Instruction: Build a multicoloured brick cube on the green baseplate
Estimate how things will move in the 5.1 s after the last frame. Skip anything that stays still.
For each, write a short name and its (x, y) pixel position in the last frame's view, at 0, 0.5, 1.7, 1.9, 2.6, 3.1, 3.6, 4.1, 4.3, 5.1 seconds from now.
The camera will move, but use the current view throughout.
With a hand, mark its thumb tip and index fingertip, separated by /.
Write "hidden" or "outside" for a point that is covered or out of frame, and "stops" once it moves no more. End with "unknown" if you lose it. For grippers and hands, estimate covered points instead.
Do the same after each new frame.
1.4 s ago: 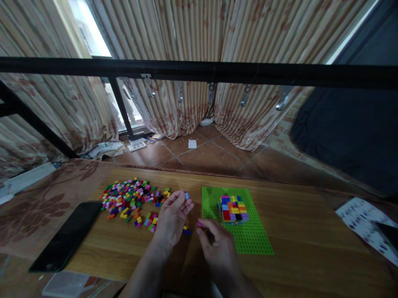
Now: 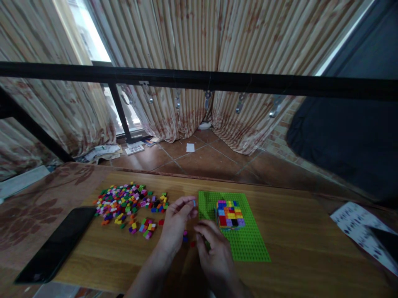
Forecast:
light blue brick: (195, 203) (191, 201) (190, 201) (190, 202) (190, 200) (187, 197) (193, 200) (196, 203) (197, 204) (200, 209)
left hand: (196, 203)/(196, 199) (193, 200)/(192, 198) (191, 201)/(191, 197) (192, 201)/(191, 197) (192, 201)/(191, 197) (187, 199)/(187, 193) (192, 203)/(192, 195) (196, 206)/(197, 200) (197, 206)/(197, 200) (199, 210)/(202, 202)
right hand: (200, 233)/(190, 229) (200, 242)/(194, 226) (208, 236)/(210, 219) (209, 236)/(209, 218) (215, 229)/(213, 224) (213, 234)/(210, 223) (211, 231)/(204, 217) (211, 233)/(202, 213) (210, 233)/(202, 213) (213, 237)/(206, 210)

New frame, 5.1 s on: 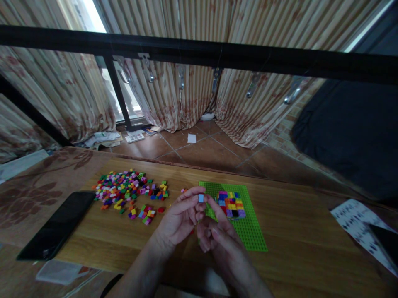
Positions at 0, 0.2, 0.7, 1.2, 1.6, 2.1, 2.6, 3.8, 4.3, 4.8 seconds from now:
light blue brick: (201, 198) (201, 198) (198, 194) (195, 192) (196, 191) (211, 200) hidden (232, 201) hidden hidden
left hand: (200, 199)/(203, 191) (201, 200)/(203, 192) (197, 196)/(198, 190) (195, 193)/(195, 188) (195, 194)/(196, 188) (214, 202)/(213, 199) (227, 219)/(225, 209) (222, 210)/(225, 199) (221, 210)/(225, 200) (219, 209)/(223, 201)
right hand: (213, 226)/(206, 200) (213, 227)/(206, 200) (214, 225)/(204, 201) (212, 227)/(202, 201) (213, 227)/(203, 203) (226, 221)/(225, 210) (220, 221)/(214, 214) (232, 202)/(233, 200) (233, 199)/(237, 201) (239, 195)/(240, 190)

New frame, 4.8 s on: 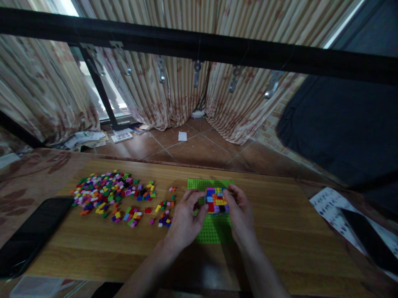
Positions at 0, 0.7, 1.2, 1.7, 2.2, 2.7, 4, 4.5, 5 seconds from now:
lavender brick: hidden hidden hidden hidden hidden (159, 187) (210, 200) hidden hidden
left hand: (206, 206)/(211, 197) (202, 206)/(207, 197) (198, 205)/(202, 197) (144, 192)/(150, 187) (137, 204)/(142, 198) (162, 189)/(163, 186) (209, 208)/(214, 202) (214, 213)/(218, 198) (214, 214)/(219, 198)
right hand: (226, 190)/(227, 186) (219, 191)/(220, 185) (219, 192)/(221, 185) (228, 190)/(229, 186) (233, 191)/(232, 191) (237, 192)/(233, 189) (226, 197)/(222, 196) (225, 198)/(220, 198) (224, 195)/(223, 193)

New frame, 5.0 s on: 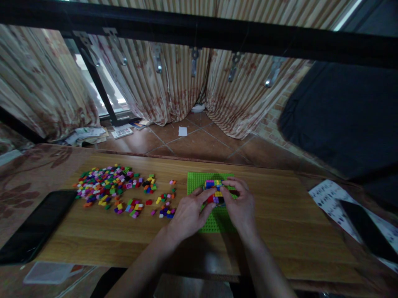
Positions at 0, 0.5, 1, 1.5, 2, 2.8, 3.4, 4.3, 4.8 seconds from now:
dark green brick: hidden hidden hidden hidden hidden (204, 197) (202, 202) (175, 206) hidden
left hand: (213, 205)/(218, 190) (213, 206)/(217, 189) (198, 193)/(202, 186) (145, 187)/(151, 186) (153, 192)/(154, 190) (201, 199)/(205, 197) (201, 202)/(201, 200) (166, 177)/(169, 181) (194, 195)/(196, 195)
right hand: (223, 187)/(222, 185) (220, 185)/(223, 182) (236, 183)/(235, 184) (233, 187)/(233, 187) (231, 189)/(232, 187) (206, 201)/(202, 192) (203, 207)/(199, 202) (180, 209)/(175, 205) (192, 205)/(192, 194)

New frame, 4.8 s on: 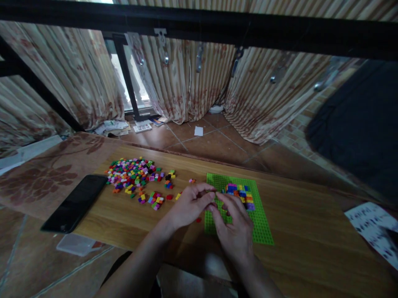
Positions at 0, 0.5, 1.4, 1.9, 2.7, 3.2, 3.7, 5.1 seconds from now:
left hand: (220, 196)/(219, 196) (228, 199)/(230, 194) (235, 207)/(239, 194) (236, 208)/(239, 194) (184, 183)/(187, 184) (190, 218)/(192, 220) (178, 198)/(180, 201) (205, 195)/(204, 189)
right hand: (215, 206)/(215, 195) (240, 200)/(237, 191) (246, 195)/(245, 187) (242, 190)/(242, 183) (249, 189)/(249, 184) (251, 192)/(253, 188) (253, 192)/(255, 189) (238, 203)/(240, 192)

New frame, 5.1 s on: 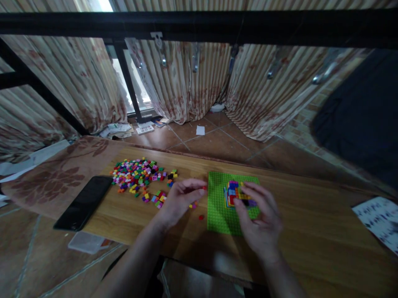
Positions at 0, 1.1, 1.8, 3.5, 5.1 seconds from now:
red brick: (205, 188) (238, 188) hidden hidden hidden
left hand: (206, 192)/(206, 186) (232, 199)/(238, 192) (233, 200)/(238, 191) (197, 182)/(201, 180) (173, 181)/(173, 177)
right hand: (239, 199)/(241, 188) (238, 190)/(238, 185) (242, 188)/(240, 183) (260, 189)/(260, 188) (259, 191)/(258, 189)

